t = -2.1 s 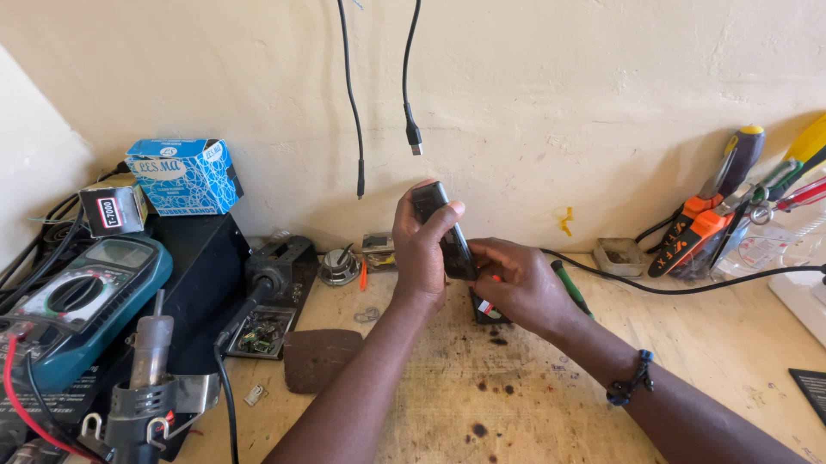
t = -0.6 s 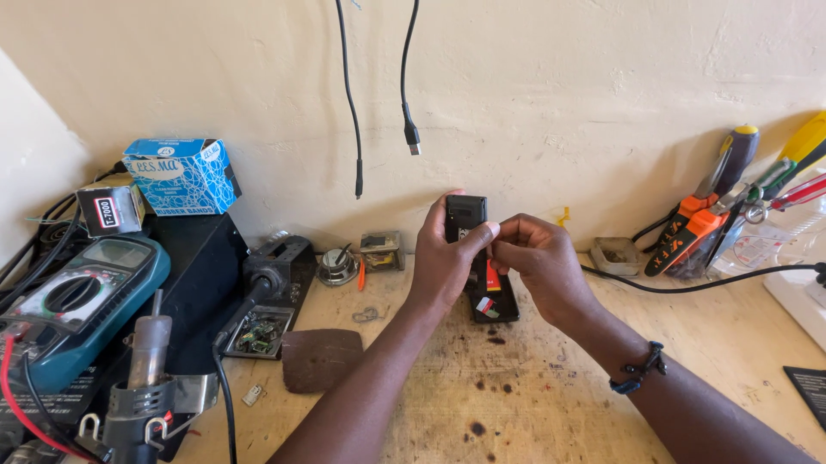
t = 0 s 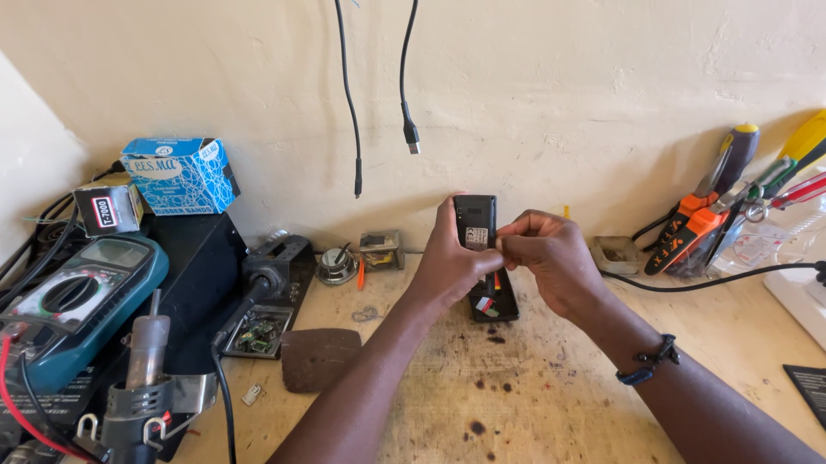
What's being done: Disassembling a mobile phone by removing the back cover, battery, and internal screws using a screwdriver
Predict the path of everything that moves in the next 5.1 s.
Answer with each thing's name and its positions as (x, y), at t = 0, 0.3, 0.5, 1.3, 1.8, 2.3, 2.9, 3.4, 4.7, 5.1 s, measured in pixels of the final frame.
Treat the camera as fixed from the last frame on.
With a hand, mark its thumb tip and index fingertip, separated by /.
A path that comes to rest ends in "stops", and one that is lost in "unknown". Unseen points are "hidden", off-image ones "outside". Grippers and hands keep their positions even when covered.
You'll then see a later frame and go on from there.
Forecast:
phone body with screen and circuit board: (476, 241) (483, 251) (483, 252) (487, 257) (485, 253) (465, 240) (470, 244) (463, 254) (445, 245) (445, 245)
black phone front cover with keypad: hidden hidden hidden (501, 256) (499, 252) (474, 238) (479, 241) (481, 243) (515, 256) (504, 248)
left hand: (496, 255)/(477, 194) (506, 262)/(485, 212) (502, 263)/(484, 210) (516, 266)/(496, 216) (510, 256)/(500, 215) (481, 237)/(462, 205) (487, 239)/(473, 210) (469, 242)/(477, 214) (401, 185)/(465, 188) (400, 186)/(466, 187)
right hand: (499, 244)/(502, 236) (504, 240)/(507, 231) (502, 240)/(503, 222) (508, 239)/(497, 204) (506, 225)/(494, 195) (478, 250)/(469, 226) (480, 243)/(465, 225) (491, 241)/(476, 216) (522, 249)/(508, 230) (513, 245)/(508, 220)

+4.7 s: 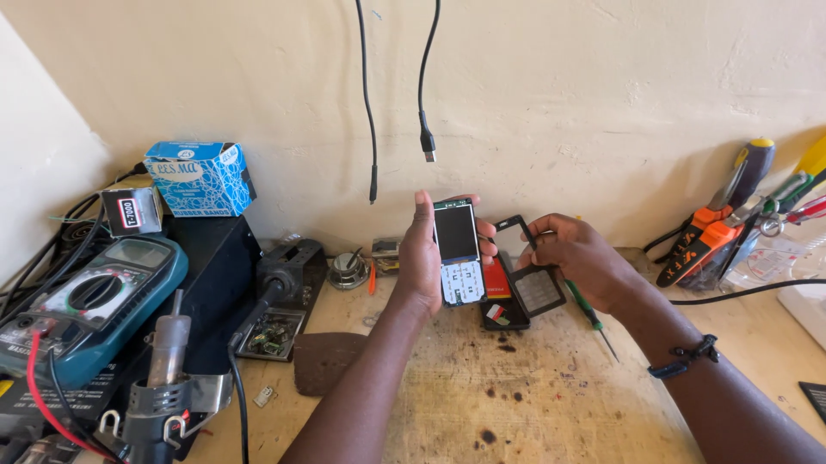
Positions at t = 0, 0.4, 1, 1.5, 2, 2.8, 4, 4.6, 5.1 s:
phone body with screen and circuit board: (458, 254) (458, 254) (465, 259) (472, 264) (474, 265) (475, 265) (470, 264) (487, 273) (501, 276)
black phone front cover with keypad: (528, 267) (517, 259) (512, 254) (519, 259) (523, 259) (525, 260) (534, 254) (545, 251) (546, 250)
left hand: (416, 194)/(479, 198) (416, 195)/(480, 197) (426, 200)/(489, 204) (437, 203)/(497, 208) (439, 204)/(502, 209) (435, 204)/(502, 208) (437, 205)/(489, 217) (455, 211)/(501, 224) (466, 219)/(503, 226)
right hand: (534, 260)/(520, 240) (526, 256)/(521, 230) (522, 256)/(519, 223) (526, 239)/(518, 218) (533, 227)/(520, 223) (534, 226)/(521, 221) (540, 221)/(525, 213) (550, 218)/(535, 211) (548, 216)/(534, 211)

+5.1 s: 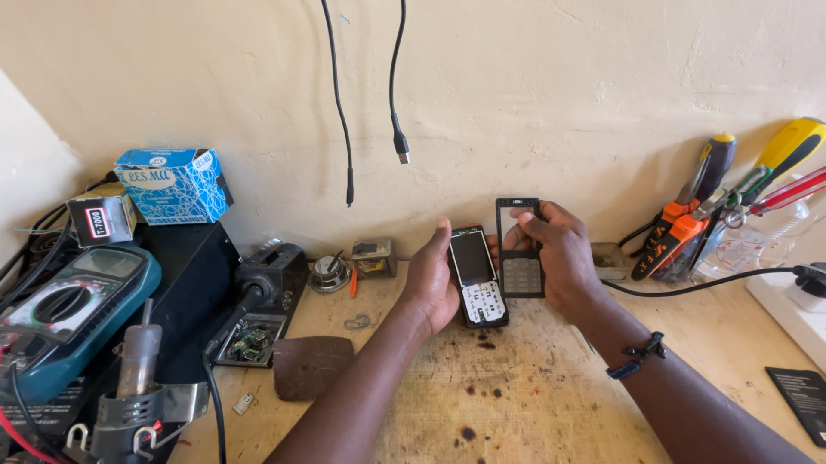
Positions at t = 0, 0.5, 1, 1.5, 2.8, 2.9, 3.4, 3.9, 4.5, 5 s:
phone body with screen and circuit board: (478, 276) (485, 301) (511, 312) stops
black phone front cover with keypad: (520, 249) (514, 252) (499, 252) (497, 256) (498, 257) (498, 257) (504, 256) (506, 258) (501, 259) (493, 257)
left hand: (443, 220)/(480, 226) (460, 238)/(475, 228) (468, 230)/(479, 220) (480, 224)/(488, 219) (482, 223)/(489, 215) (482, 223)/(489, 215) (481, 224)/(484, 215) (481, 226)/(483, 217) (482, 224)/(484, 216) (474, 221)/(476, 216)
right hand: (521, 216)/(508, 210) (515, 220)/(504, 214) (503, 219)/(495, 220) (500, 222)/(489, 224) (497, 223)/(486, 224) (497, 223)/(485, 224) (498, 225)/(513, 201) (495, 228)/(500, 207) (491, 230)/(494, 216) (491, 238)/(505, 220)

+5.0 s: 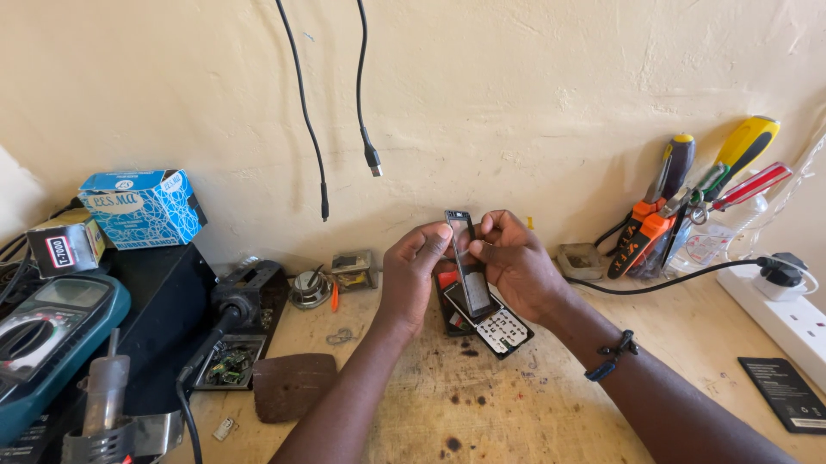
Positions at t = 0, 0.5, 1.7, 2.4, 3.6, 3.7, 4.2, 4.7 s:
black phone front cover with keypad: (470, 264) (469, 265) (448, 245) (488, 221) (475, 242) (471, 248) (467, 255) (465, 241)
left hand: (448, 230)/(451, 224) (448, 231)/(452, 224) (427, 228)/(425, 223) (424, 224)/(436, 230) (430, 226)/(430, 215) (432, 225)/(430, 210) (431, 225)/(433, 211) (432, 231)/(436, 220)
right hand: (467, 246)/(480, 226) (465, 245)/(480, 226) (448, 257)/(463, 206) (475, 243)/(489, 184) (480, 249)/(458, 200) (476, 253)/(449, 206) (477, 259)/(444, 210) (459, 257)/(459, 207)

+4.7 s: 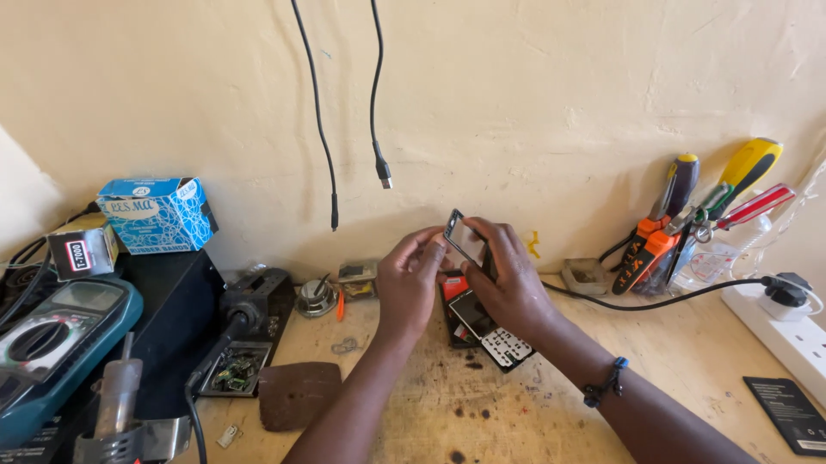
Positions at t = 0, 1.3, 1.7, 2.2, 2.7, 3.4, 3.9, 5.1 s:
phone body with screen and circuit board: (492, 330) (492, 330) (492, 330) (492, 330) (487, 321) (484, 267) (484, 266) (459, 271)
black phone front cover with keypad: (475, 253) (462, 264) (459, 265) (421, 266) (421, 266) (466, 311) (466, 325) (466, 325)
left hand: (441, 242)/(445, 231) (432, 234)/(439, 225) (425, 234)/(433, 228) (398, 226)/(411, 226) (399, 229)/(412, 231) (448, 269)/(451, 290) (441, 241)/(455, 236) (427, 245)/(443, 253)
right hand: (467, 268)/(468, 219) (440, 287)/(453, 222) (496, 243)/(484, 233) (467, 290)/(484, 268) (464, 336)/(472, 281) (458, 277)/(489, 210) (459, 273)/(498, 208) (472, 274)/(471, 217)

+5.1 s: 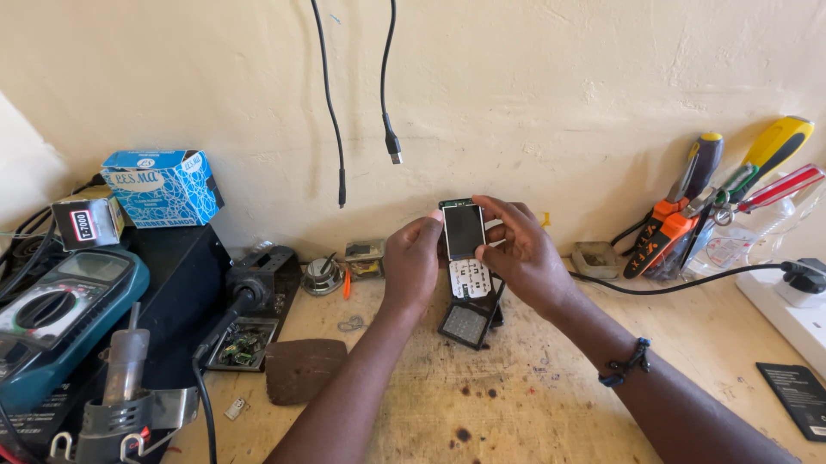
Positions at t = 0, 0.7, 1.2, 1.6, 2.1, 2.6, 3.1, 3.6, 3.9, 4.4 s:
right hand: (479, 254)/(480, 195) (474, 259)/(479, 204) (478, 253)/(488, 205) (476, 239)/(487, 208) (481, 235)/(483, 199) (487, 234)/(485, 198) stops

